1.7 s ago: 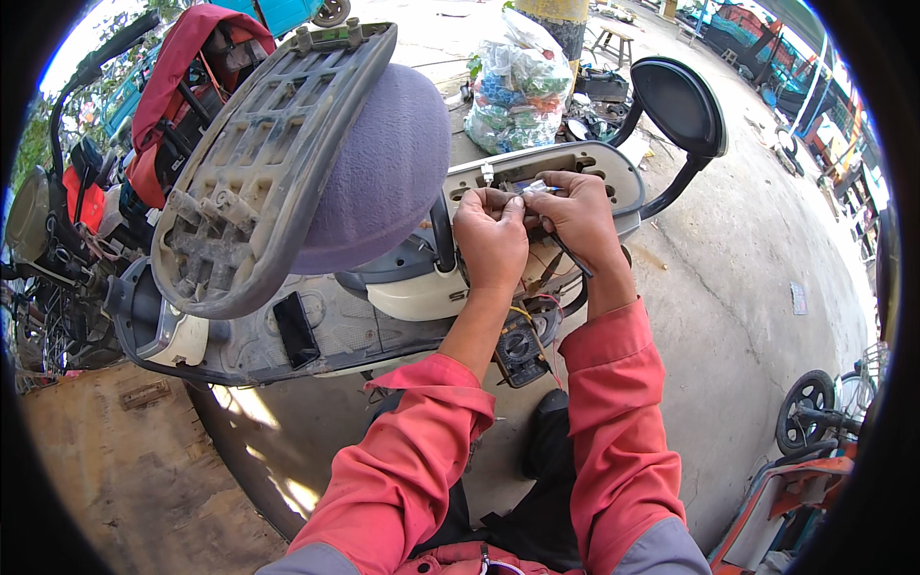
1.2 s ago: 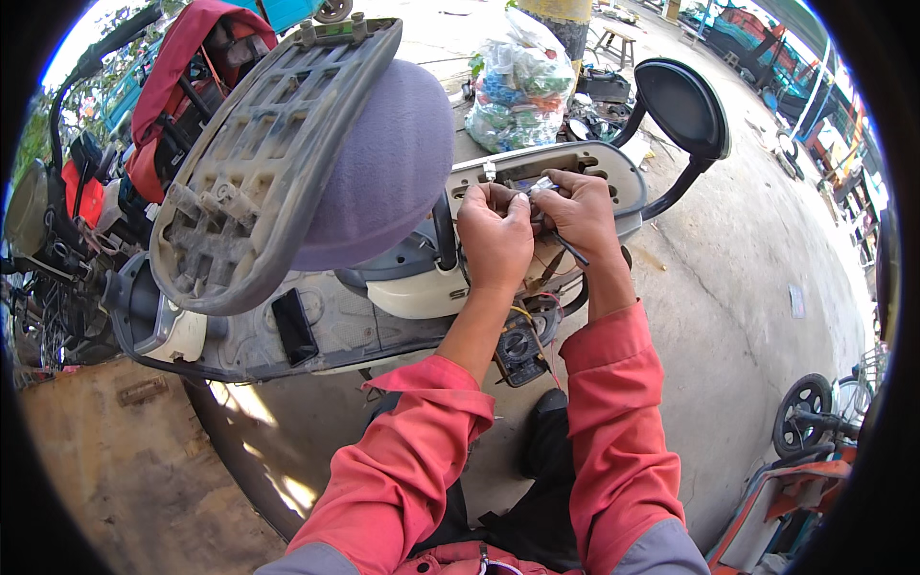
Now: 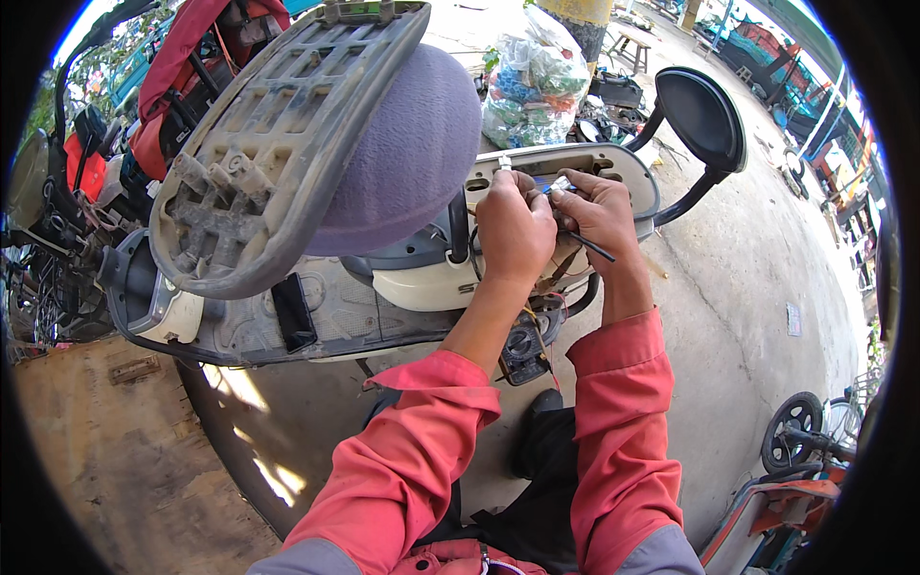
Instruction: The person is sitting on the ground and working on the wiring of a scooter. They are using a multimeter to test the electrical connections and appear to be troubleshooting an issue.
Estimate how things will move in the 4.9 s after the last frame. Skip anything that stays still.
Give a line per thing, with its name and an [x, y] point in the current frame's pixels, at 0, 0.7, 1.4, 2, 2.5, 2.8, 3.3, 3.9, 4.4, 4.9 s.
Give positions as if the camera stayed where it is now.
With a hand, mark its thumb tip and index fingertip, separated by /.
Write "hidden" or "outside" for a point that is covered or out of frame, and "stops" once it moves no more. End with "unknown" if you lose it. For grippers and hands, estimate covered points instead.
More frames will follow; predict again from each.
thin black test probe: [592, 246] [587, 249] [585, 253] stops
right hand: [552, 193]/[558, 170] [550, 195]/[554, 169] [549, 196]/[553, 170] [547, 195]/[549, 170] [545, 194]/[546, 170] [545, 195]/[544, 171] [542, 205]/[548, 172] stops

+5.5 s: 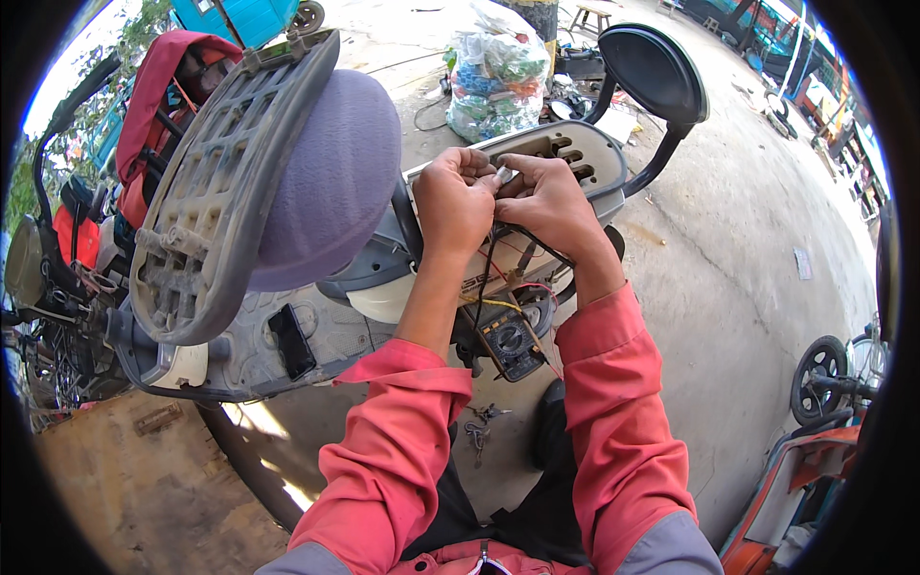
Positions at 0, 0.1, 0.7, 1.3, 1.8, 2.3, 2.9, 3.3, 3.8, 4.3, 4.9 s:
right hand: [499, 203]/[497, 165] [498, 203]/[497, 166] [500, 205]/[498, 166] [499, 200]/[503, 186] [502, 193]/[507, 182] [503, 194]/[504, 167] [506, 196]/[511, 161] stops

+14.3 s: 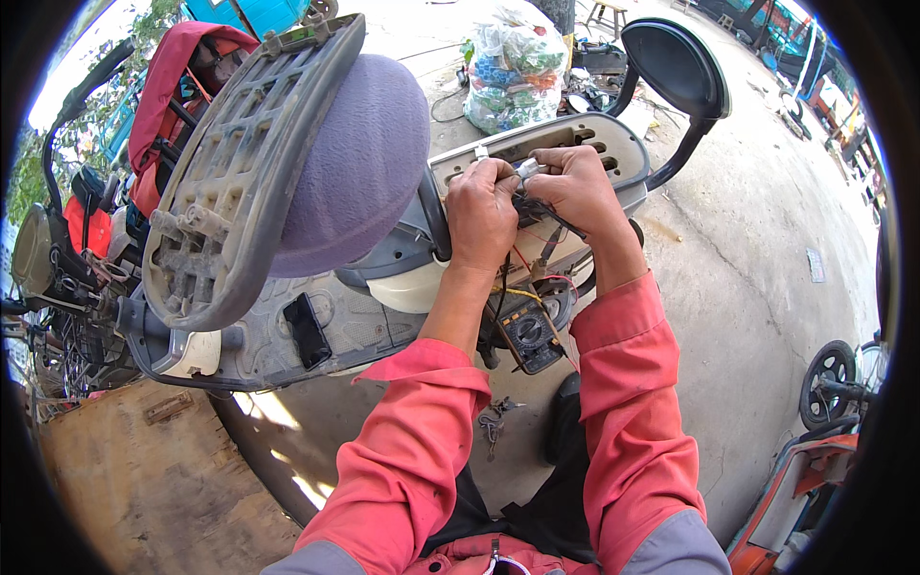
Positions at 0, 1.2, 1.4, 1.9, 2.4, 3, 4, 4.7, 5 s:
right hand: [530, 183]/[524, 169] [531, 180]/[526, 163] [531, 182]/[527, 160] stops

